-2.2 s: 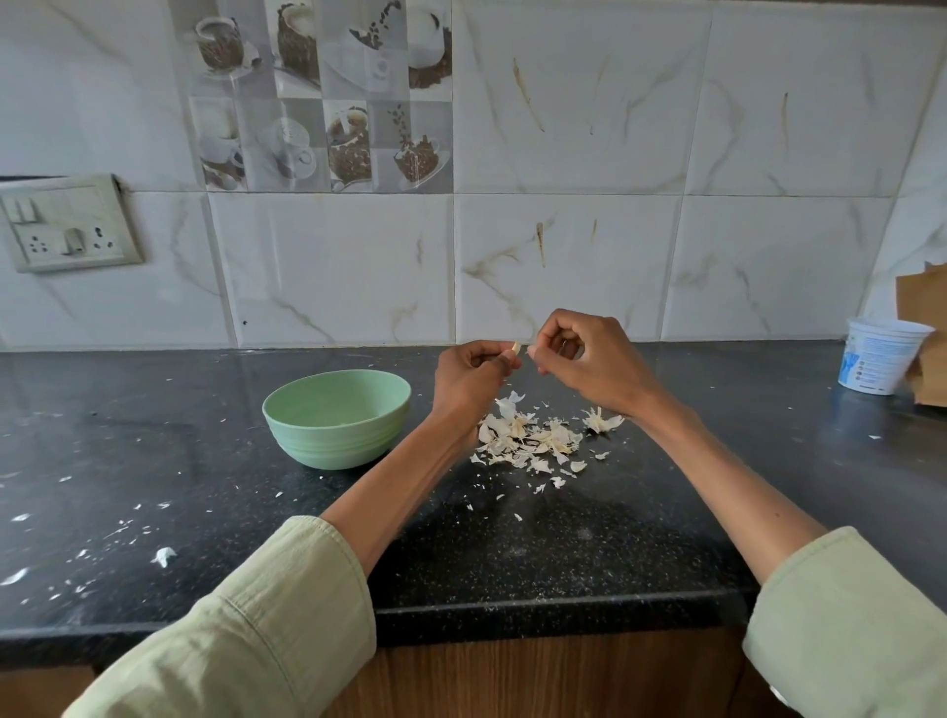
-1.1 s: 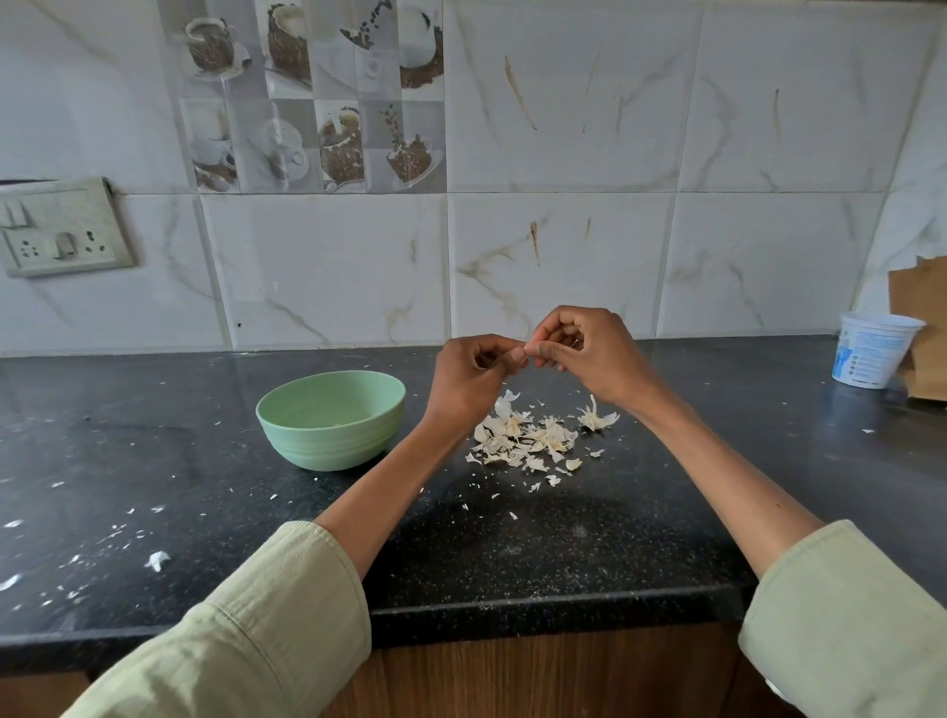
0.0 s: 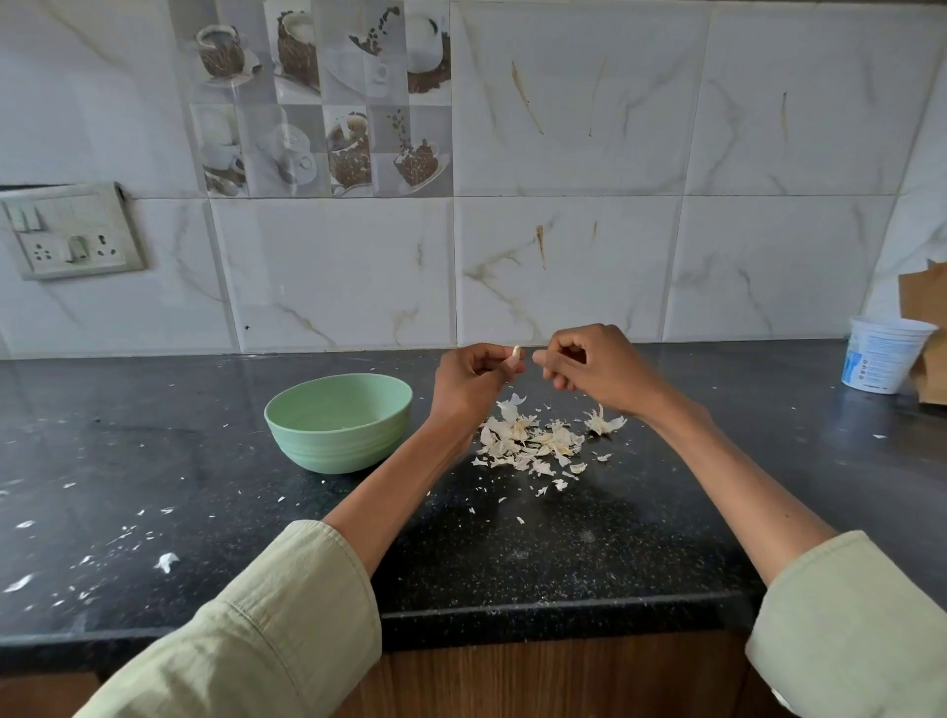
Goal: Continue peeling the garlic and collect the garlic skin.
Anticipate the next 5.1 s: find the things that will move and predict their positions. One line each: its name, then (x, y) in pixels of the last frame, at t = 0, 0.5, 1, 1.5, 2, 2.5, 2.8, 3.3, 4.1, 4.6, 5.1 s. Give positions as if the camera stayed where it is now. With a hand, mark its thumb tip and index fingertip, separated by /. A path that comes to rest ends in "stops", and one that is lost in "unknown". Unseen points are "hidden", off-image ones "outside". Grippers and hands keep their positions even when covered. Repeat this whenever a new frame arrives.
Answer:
small garlic clove: (515, 352) (528, 359) (529, 356) (522, 353) (526, 351) (519, 352) (522, 354) (523, 343) (539, 340) hidden hidden
left hand: (516, 357)/(514, 360) (526, 368)/(521, 362) (534, 368)/(525, 361) (517, 359)/(519, 364) (520, 350)/(520, 375) (513, 340)/(515, 365) (515, 345)/(518, 382) (517, 323)/(517, 362) (518, 367)/(518, 377) (505, 357)/(510, 361) (388, 357)/(395, 356)
right hand: (535, 359)/(546, 373) (532, 360)/(536, 354) (532, 366)/(540, 365) (529, 381)/(548, 390) (526, 361)/(535, 363) (524, 358)/(534, 366) (519, 362)/(534, 367) (525, 350)/(535, 359) (545, 338)/(532, 361) (534, 378)/(526, 377) (518, 431)/(511, 421)

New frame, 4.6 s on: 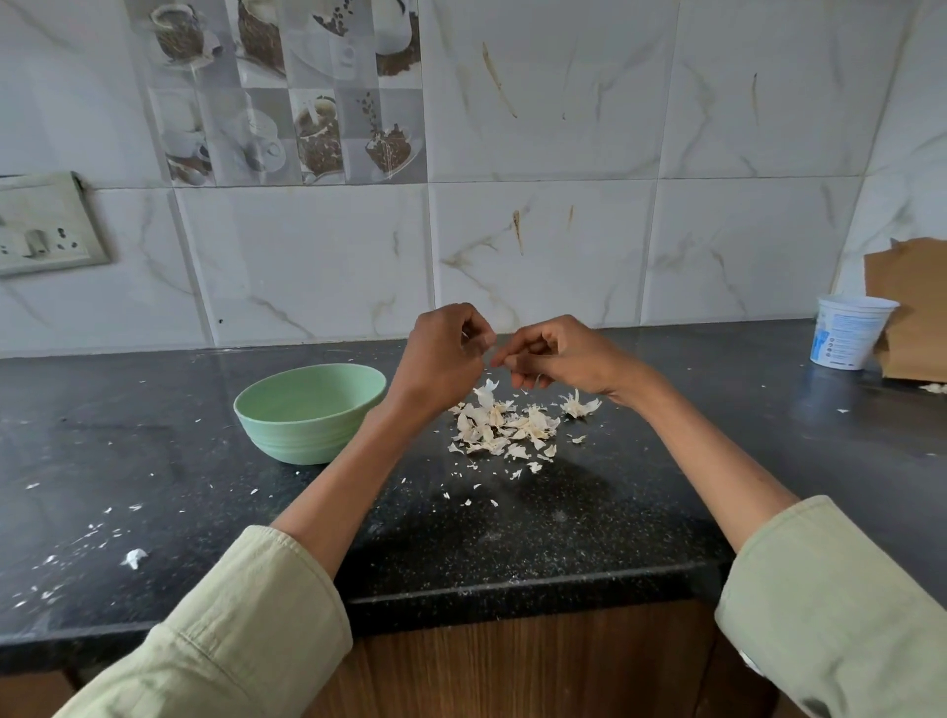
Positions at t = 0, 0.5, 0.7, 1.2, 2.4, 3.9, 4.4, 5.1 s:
piece of garlic skin: hidden (496, 415) (494, 417) (513, 386) hidden hidden hidden hidden
left hand: (479, 343)/(485, 347) (360, 345)/(367, 345) (397, 338)/(408, 346) (514, 390)/(505, 376) (497, 365)/(495, 369) (494, 359)/(502, 374) (490, 365)/(496, 365) (496, 338)/(494, 333)
right hand: (509, 363)/(502, 363) (494, 416)/(488, 406) (496, 423)/(495, 411) (517, 396)/(517, 365) (523, 366)/(520, 356) (528, 402)/(531, 396) (535, 398)/(532, 398) (502, 339)/(507, 330)

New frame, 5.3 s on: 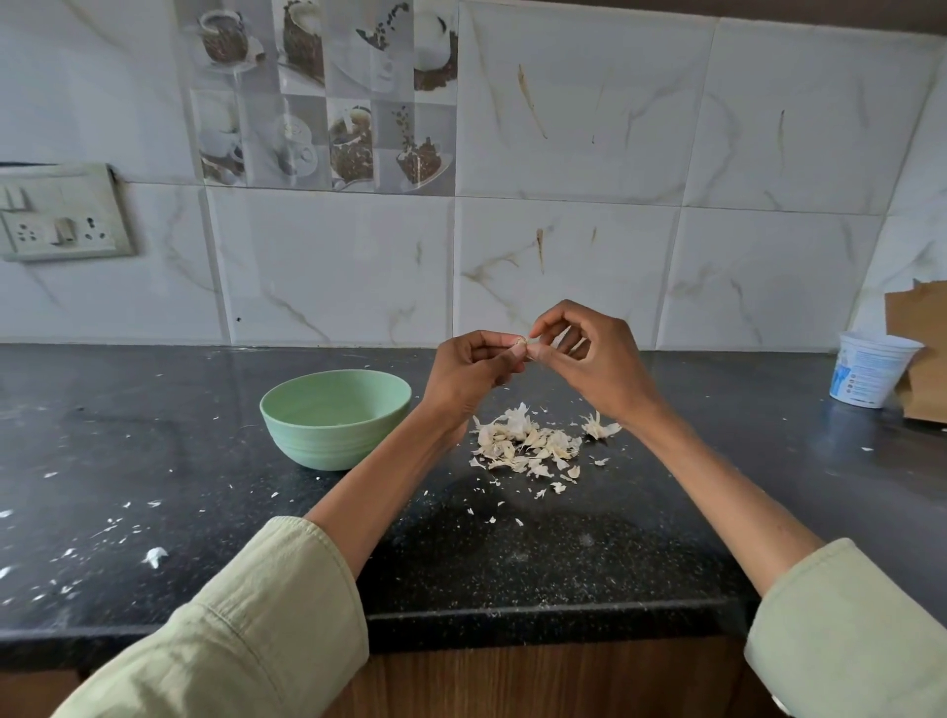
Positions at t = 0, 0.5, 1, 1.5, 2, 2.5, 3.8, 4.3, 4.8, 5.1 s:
garlic clove with papery skin: (527, 342) (525, 346) (531, 350) (527, 350) (522, 351) (525, 348) (523, 346) (526, 359) (526, 363) (524, 367)
left hand: (522, 351)/(520, 350) (525, 358)/(517, 357) (532, 361)/(520, 356) (523, 358)/(521, 356) (517, 352)/(521, 351) (521, 352)/(525, 355) (518, 351)/(524, 347) (523, 361)/(526, 366) (518, 366)/(521, 371) (517, 373)/(521, 375)
right hand: (529, 349)/(536, 338) (531, 348)/(535, 341) (532, 356)/(540, 351) (534, 364)/(538, 359) (538, 371)/(542, 369) (533, 352)/(540, 345) (533, 341)/(540, 334) (534, 362)/(538, 356) (530, 371)/(532, 361) (528, 378)/(530, 369)

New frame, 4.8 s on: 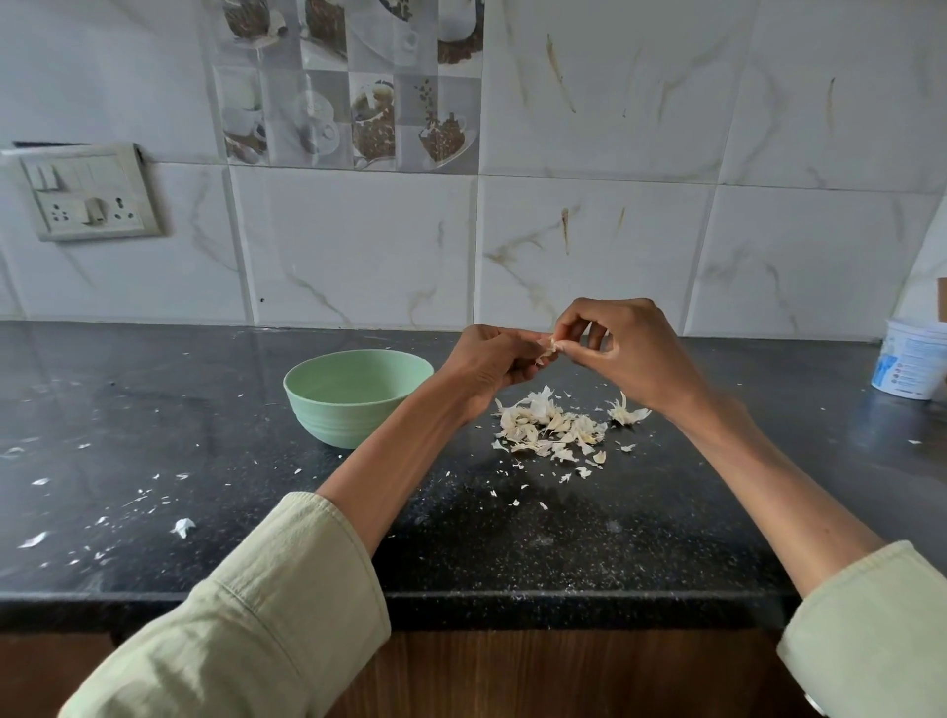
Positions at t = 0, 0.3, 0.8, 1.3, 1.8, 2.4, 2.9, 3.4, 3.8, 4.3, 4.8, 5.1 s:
left hand: (543, 348)/(545, 353) (542, 355)/(546, 357) (541, 341)/(547, 342) (539, 344)/(545, 337) (545, 341)/(541, 335) (550, 344)/(545, 340) (552, 352)/(550, 346) (560, 345)/(554, 333) (554, 337)/(545, 312) (549, 341)/(538, 320) (549, 346)/(543, 338) (554, 346)/(544, 340)
right hand: (555, 353)/(559, 342) (554, 359)/(556, 351) (559, 359)/(561, 355) (562, 334)/(563, 327) (560, 346)/(562, 341) (563, 349)/(563, 346) (568, 358)/(574, 356) (569, 348)/(575, 346) (572, 333)/(574, 335) (558, 348)/(559, 340) stops

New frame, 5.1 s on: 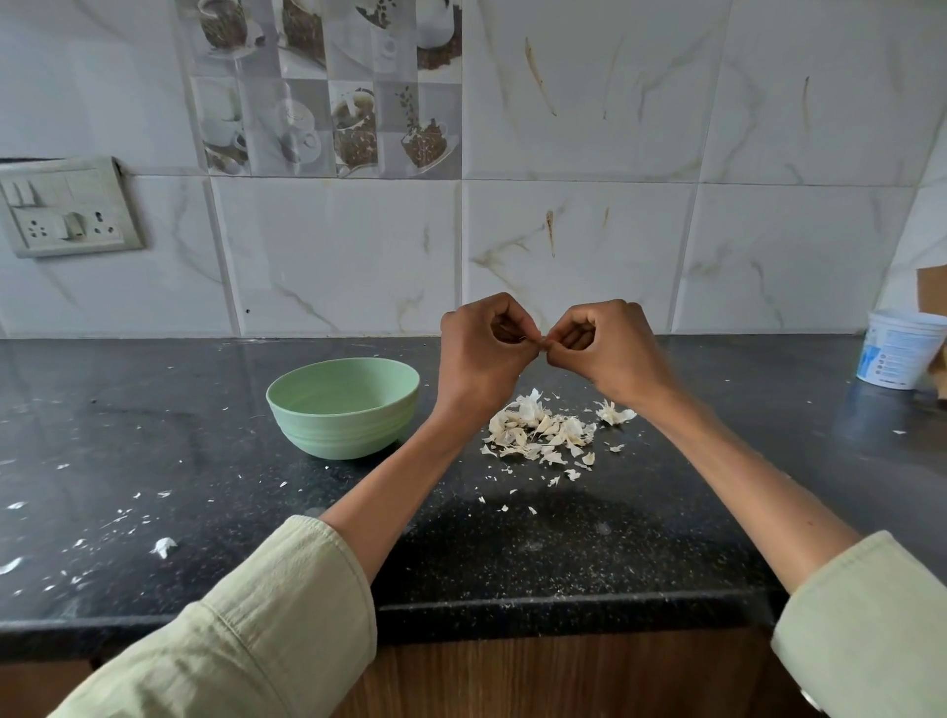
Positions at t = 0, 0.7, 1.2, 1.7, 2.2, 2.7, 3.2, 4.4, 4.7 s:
garlic clove with papery skin: (543, 343) (548, 345) (529, 341) (527, 350) (532, 331) (551, 324) (550, 329) (537, 330) (550, 326)
left hand: (540, 348)/(529, 343) (541, 349)/(526, 331) (518, 348)/(514, 330) (519, 344)/(524, 363) (513, 324)/(516, 349) (538, 349)/(541, 356) (541, 328)/(535, 356) (541, 336)/(530, 343) (531, 332)/(537, 339)
right hand: (544, 353)/(548, 348) (554, 333)/(556, 344) (530, 348)/(543, 352) (530, 355)/(536, 361) (539, 339)/(530, 341) (552, 329)/(544, 315) (553, 331)/(554, 322) (540, 341)/(540, 326) (551, 332)/(551, 314)

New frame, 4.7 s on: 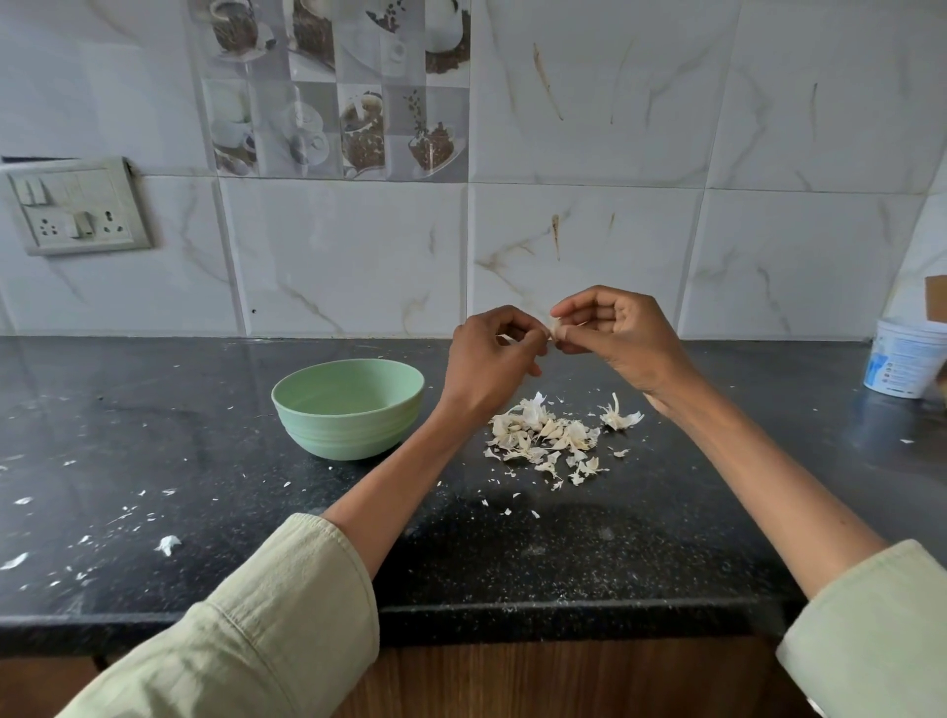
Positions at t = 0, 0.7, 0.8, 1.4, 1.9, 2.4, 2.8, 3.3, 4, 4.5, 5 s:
left hand: (536, 336)/(542, 343) (539, 332)/(537, 336) (537, 337)/(538, 333) (542, 334)/(540, 324) (546, 334)/(544, 326) (546, 328)/(538, 325) (548, 324)/(538, 318) (551, 327)/(545, 322) (538, 332)/(544, 324) (541, 334)/(541, 338) (536, 335)/(539, 338)
right hand: (556, 336)/(557, 318) (548, 339)/(553, 329) (550, 336)/(553, 326) (553, 333)/(556, 326) (555, 337)/(559, 332) (550, 333)/(558, 327) (553, 322)/(563, 322) (563, 318)/(569, 303) (572, 334)/(566, 337) (552, 340)/(559, 325) (553, 336)/(557, 324)

